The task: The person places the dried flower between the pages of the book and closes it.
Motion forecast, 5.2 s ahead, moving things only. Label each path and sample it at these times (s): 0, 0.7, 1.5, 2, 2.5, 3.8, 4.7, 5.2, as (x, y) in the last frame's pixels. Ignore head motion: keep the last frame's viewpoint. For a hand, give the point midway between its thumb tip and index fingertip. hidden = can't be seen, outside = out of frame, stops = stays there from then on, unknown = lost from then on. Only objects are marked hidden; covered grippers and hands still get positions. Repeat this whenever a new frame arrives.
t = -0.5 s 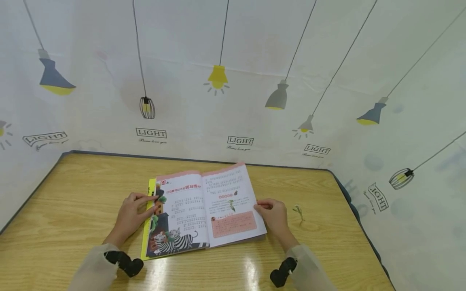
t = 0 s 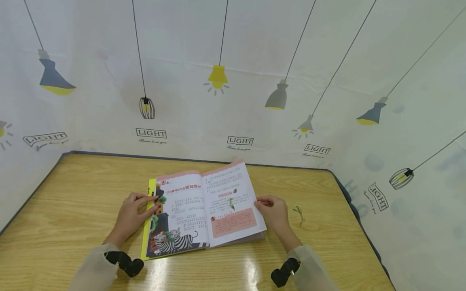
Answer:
left hand: (162, 200) (162, 200) (162, 200) (162, 200) (162, 200) (162, 200) (162, 200) (157, 192)
right hand: (255, 198) (253, 194) (243, 188) (232, 186) (216, 186) (187, 193) (176, 200) (170, 204)

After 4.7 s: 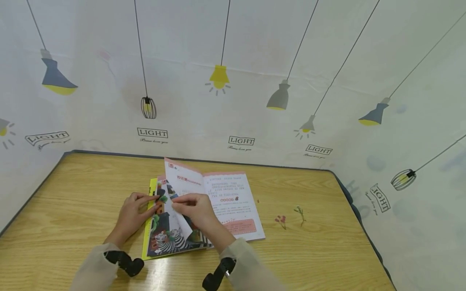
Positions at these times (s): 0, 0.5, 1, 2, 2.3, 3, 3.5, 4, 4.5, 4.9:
left hand: (163, 199) (158, 191) (160, 184) (164, 200) stops
right hand: (177, 200) (171, 204) (166, 209) (166, 212) (168, 211) (193, 209) (233, 206) (267, 208) (282, 215) (284, 218)

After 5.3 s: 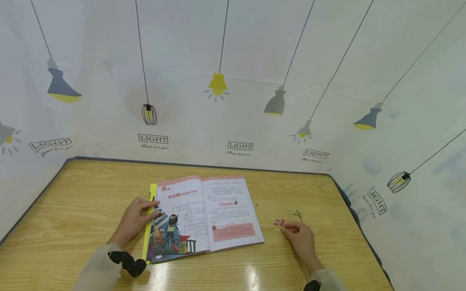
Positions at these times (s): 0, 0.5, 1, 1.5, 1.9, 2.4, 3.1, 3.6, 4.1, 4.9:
red dried flower: (280, 224) (279, 224) (280, 223) (279, 224) (280, 222) (272, 214) (249, 209) (237, 206) (232, 207) (231, 207)
right hand: (281, 223) (281, 225) (281, 226) (283, 224) (283, 222) (277, 216) (255, 210) (242, 207) (237, 208) (235, 209)

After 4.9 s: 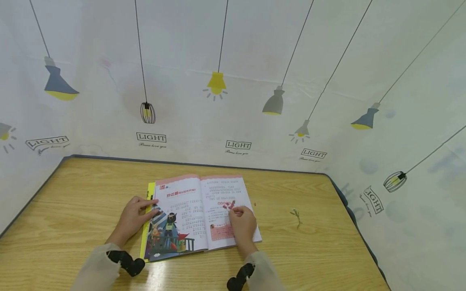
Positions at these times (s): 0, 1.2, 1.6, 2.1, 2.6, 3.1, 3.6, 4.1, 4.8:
right hand: (233, 208) (251, 209) (251, 209) (251, 208) (252, 207) (252, 209) (254, 207) (254, 202) (250, 196)

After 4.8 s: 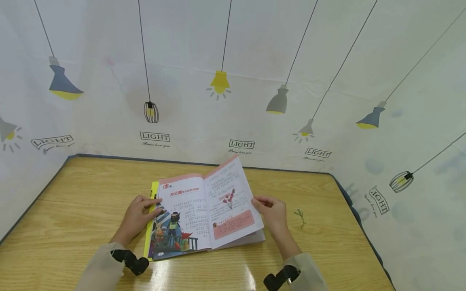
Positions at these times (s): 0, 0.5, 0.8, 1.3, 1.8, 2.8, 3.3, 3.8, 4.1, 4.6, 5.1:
left hand: (166, 202) (166, 201) (166, 201) (166, 201) (166, 201) (160, 187) (165, 185) (170, 195) (170, 200) stops
right hand: (253, 196) (245, 192) (238, 190) (226, 190) (211, 191) (180, 201) (171, 209) (169, 214) (168, 217) (170, 216) (177, 217)

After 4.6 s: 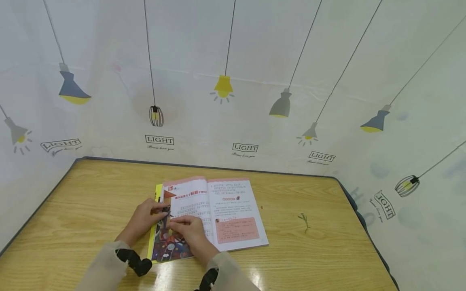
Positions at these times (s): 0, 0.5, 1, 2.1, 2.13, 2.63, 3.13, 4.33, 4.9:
right hand: (173, 218) (181, 219) (207, 215) (299, 216) (301, 216) (306, 218) (306, 221) stops

